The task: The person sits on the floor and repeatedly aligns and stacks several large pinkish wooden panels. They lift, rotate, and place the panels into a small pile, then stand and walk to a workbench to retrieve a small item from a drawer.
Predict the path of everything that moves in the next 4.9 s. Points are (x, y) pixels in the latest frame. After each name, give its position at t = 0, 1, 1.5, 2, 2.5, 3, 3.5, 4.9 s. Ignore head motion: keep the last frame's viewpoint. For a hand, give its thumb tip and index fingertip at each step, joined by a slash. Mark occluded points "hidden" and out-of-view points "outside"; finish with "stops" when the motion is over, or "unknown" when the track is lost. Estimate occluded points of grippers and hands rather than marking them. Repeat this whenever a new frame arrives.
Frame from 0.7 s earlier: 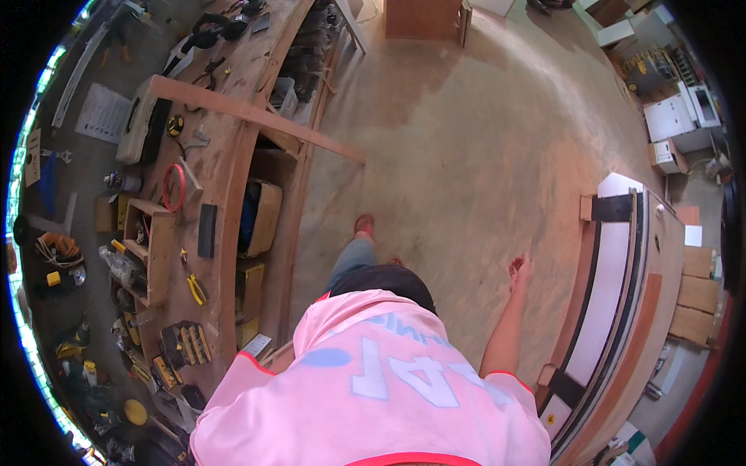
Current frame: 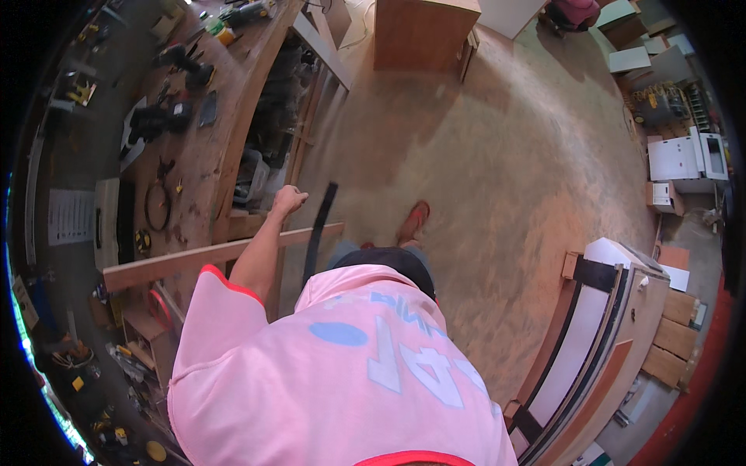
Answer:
left hand: (305, 197)/(301, 201) (315, 89)/(315, 95) (418, 41)/(414, 45) (476, 53)/(468, 53) (516, 24)/(510, 26) outside outside outside
right hand: (428, 313)/(421, 320) (449, 84)/(449, 92) (489, 156)/(484, 162) (527, 156)/(522, 157) (541, 126)/(538, 127) (560, 60)/(559, 65) outside outside

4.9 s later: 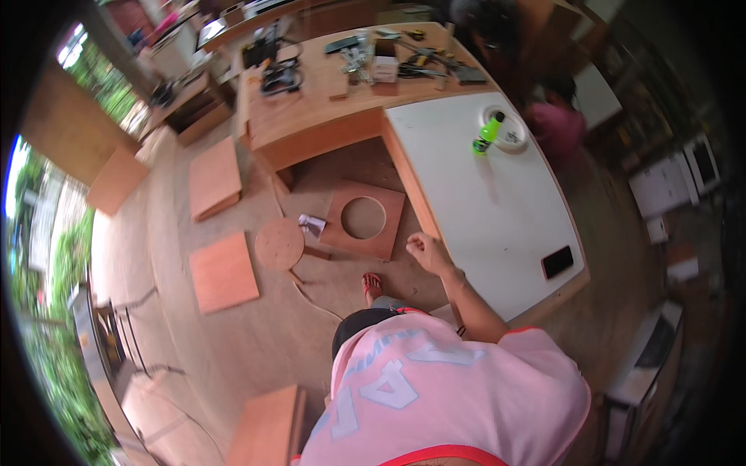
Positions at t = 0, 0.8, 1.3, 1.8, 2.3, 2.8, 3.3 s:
green plastic bottle: (487, 134) (487, 134) (487, 134) (477, 129) (307, 92) (308, 92) (303, 95)
black smartphone: (557, 262) (557, 262) (561, 261) (546, 190) (453, 88) (472, 72) (473, 73)
left hand: (336, 383)/(332, 382) (302, 200)/(302, 202) (468, 161)/(460, 132) (482, 157)/(477, 141) (319, 105)/(305, 103) (321, 107)/(303, 109) (319, 109)/(299, 111)
right hand: (409, 246)/(411, 240) (505, 268)/(513, 273) (546, 262)/(562, 292) (550, 199)/(547, 210) (454, 105)/(457, 115) (467, 83)/(482, 95) (460, 79)/(489, 96)

